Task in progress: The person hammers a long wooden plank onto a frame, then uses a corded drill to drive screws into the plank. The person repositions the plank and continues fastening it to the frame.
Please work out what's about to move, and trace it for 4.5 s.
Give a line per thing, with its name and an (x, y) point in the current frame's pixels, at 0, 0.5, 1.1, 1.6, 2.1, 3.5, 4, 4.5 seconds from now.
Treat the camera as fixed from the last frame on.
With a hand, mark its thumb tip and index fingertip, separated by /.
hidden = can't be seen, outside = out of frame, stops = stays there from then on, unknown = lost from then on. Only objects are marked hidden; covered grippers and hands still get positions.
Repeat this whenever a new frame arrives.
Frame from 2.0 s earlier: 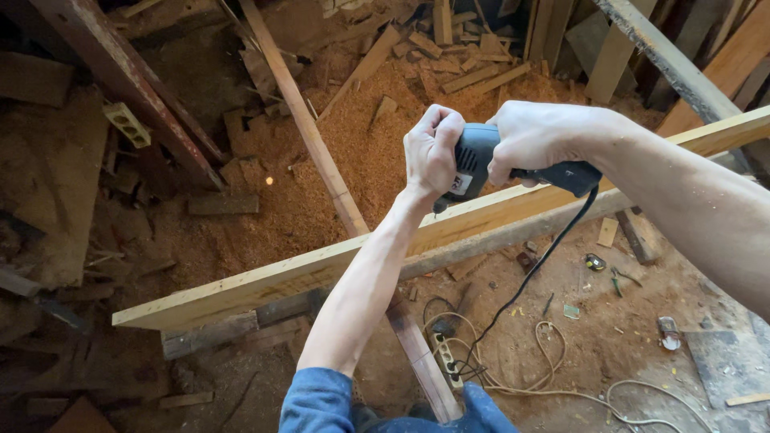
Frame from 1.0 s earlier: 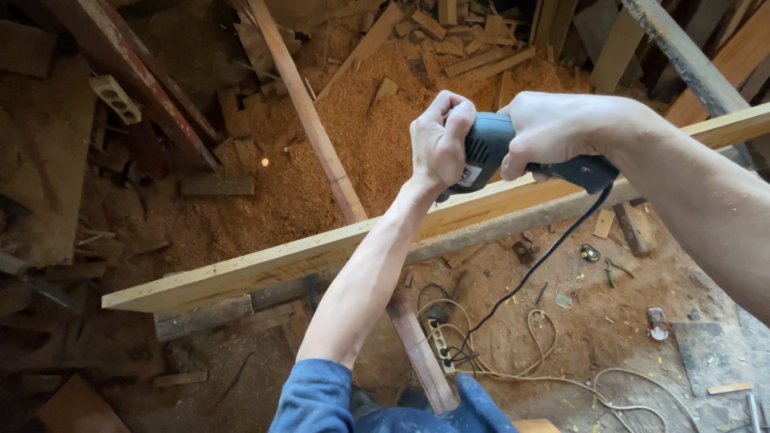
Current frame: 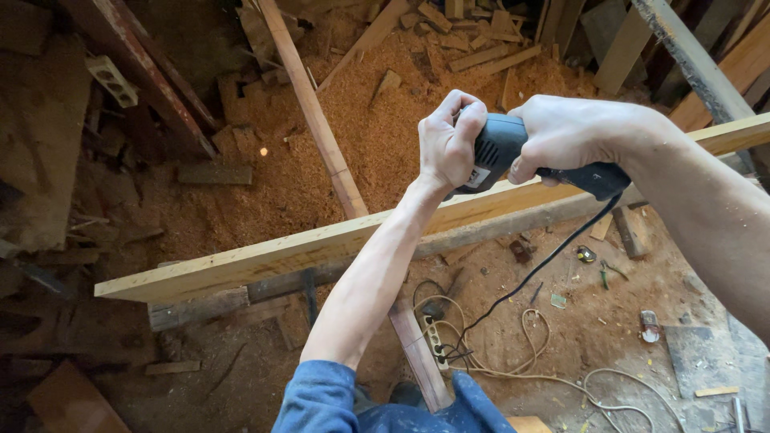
dark teal corded drill: (507, 149) (506, 151) (507, 153) (506, 155) (503, 156) (485, 162) (511, 162) outside
left hand: (479, 108)/(481, 111) (478, 110)/(481, 114) (479, 113)/(480, 118) (477, 116)/(480, 120) (472, 117)/(476, 120) (431, 141)/(446, 129) (424, 202)/(426, 195) (460, 239)/(451, 212)
right hand: (511, 181)/(518, 168) (511, 182)/(518, 168) (510, 185)/(513, 168) (510, 188)/(514, 168) (517, 190)/(515, 166) (489, 191)/(495, 179) (507, 182)/(509, 167) outside

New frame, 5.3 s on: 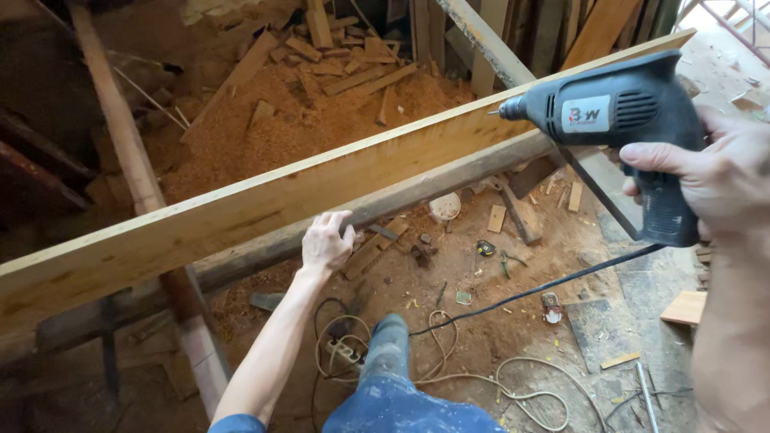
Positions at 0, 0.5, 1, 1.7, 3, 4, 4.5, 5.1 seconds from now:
dark teal corded drill: (623, 118) (575, 49) outside (584, 14) (573, 7) (574, 7) (572, 3) outside
left hand: (351, 227)/(347, 213) (380, 194)/(382, 185) (454, 140)/(445, 119) (468, 135)/(456, 114) outside outside outside outside
right hand: (631, 148)/(637, 126) (582, 72)/(583, 48) (636, 21)/outside (604, 29)/(572, 9) (588, 21)/(574, 19) (588, 26)/(580, 19) (584, 26)/(578, 15) (588, 24)/(577, 9)

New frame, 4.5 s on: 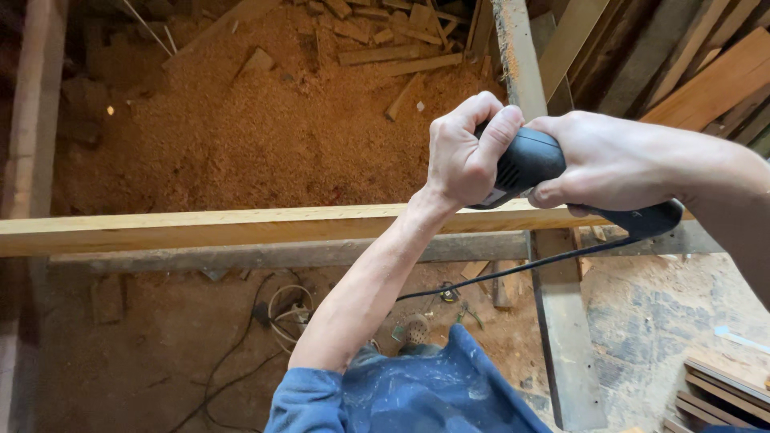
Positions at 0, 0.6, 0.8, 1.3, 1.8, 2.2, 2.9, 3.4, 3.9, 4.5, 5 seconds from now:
dark teal corded drill: (532, 166) (540, 162) (539, 162) (539, 164) (541, 166) (538, 167) (526, 170) (528, 158) (610, 100) outside outside
left hand: (515, 112)/(506, 130) (516, 108)/(506, 122) (516, 110)/(506, 123) (517, 114)/(508, 127) (518, 118)/(510, 131) (515, 119)/(507, 133) (503, 124)/(503, 133) (439, 128)/(454, 115) (432, 170)/(435, 168) (529, 214)/(525, 186) (622, 246)/(626, 208)
right hand: (534, 202)/(539, 178) (541, 200)/(545, 165) (544, 199)/(546, 166) (543, 200)/(546, 168) (547, 203)/(542, 166) (543, 203)/(540, 163) (516, 202)/(523, 176) (534, 181)/(531, 164) (624, 138)/(616, 107) outside outside

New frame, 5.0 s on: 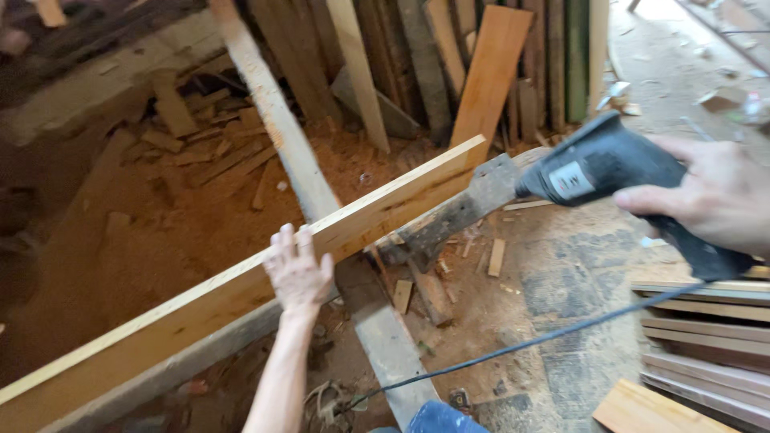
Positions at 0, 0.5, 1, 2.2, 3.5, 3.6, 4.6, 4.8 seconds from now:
dark teal corded drill: (620, 176) (557, 198) (488, 230) (531, 72) (515, 59) (510, 59) (496, 50) (498, 50)
left hand: (327, 256)/(302, 227) (431, 394)/(425, 415) (463, 395)/(467, 415) (463, 132)/(444, 111) (440, 167)/(433, 161) stops
right hand: (625, 202)/(621, 162) (582, 219)/(565, 195) (509, 244)/(486, 218) (543, 89)/(521, 65) (522, 73)/(509, 51) (518, 71)/(509, 52) (523, 62)/(506, 53) (518, 66)/(505, 52)

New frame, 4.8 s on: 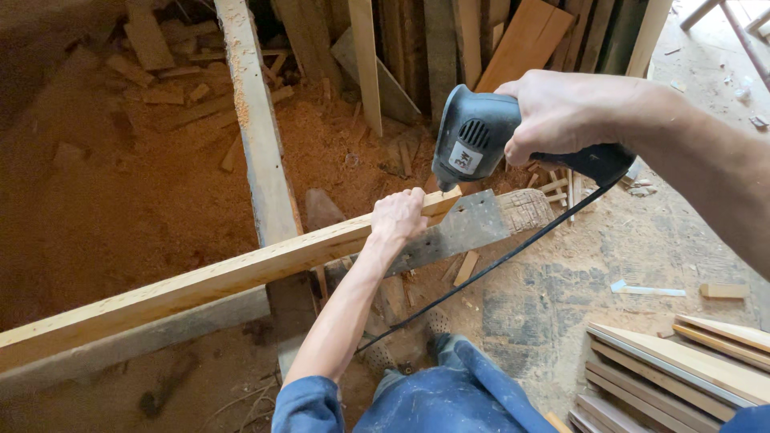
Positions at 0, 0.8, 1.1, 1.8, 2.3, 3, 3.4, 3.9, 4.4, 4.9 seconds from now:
left hand: (423, 216)/(416, 203) (461, 106)/(465, 90) (468, 90)/(475, 101) (472, 94)/(476, 103) (474, 94)/(478, 102) stops

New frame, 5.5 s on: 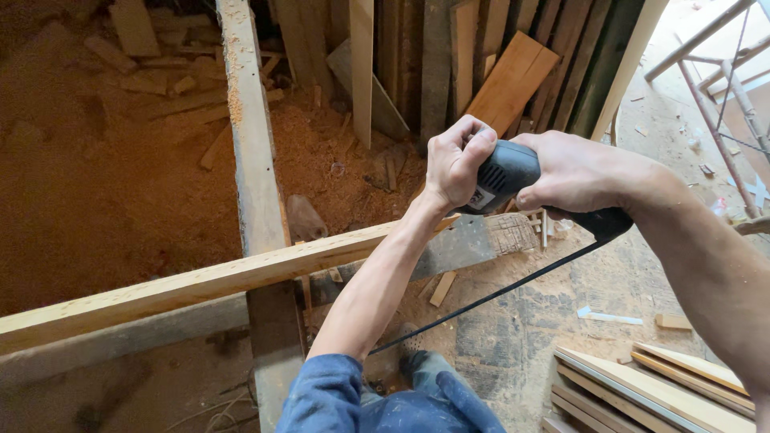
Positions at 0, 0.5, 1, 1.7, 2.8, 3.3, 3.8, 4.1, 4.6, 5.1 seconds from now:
dark teal corded drill: (511, 177) (512, 175) (512, 177) (524, 178) (509, 222) (492, 208) (490, 208) (475, 222) stops
long yellowish wooden plank: (229, 278) (229, 278) (229, 278) (229, 278) (305, 270) (250, 307) (269, 282) (249, 290) (190, 355) (201, 292)
left hand: (489, 133)/(489, 138) (490, 133)/(490, 138) (491, 134)/(491, 138) (414, 208)/(411, 209) (396, 209)/(352, 244) (400, 208)/(364, 255) (409, 199)/(367, 243) (392, 217)/(347, 258) (373, 291)/(358, 294) (380, 227)/(378, 240)
right hand: (517, 206)/(515, 177) (515, 206)/(515, 176) (512, 211)/(512, 183) (533, 204)/(527, 170) (524, 234)/(512, 229) (499, 226)/(504, 226) (500, 234)/(513, 230) (499, 259)/(505, 260) (445, 245)/(431, 252) (417, 182)/(415, 183)

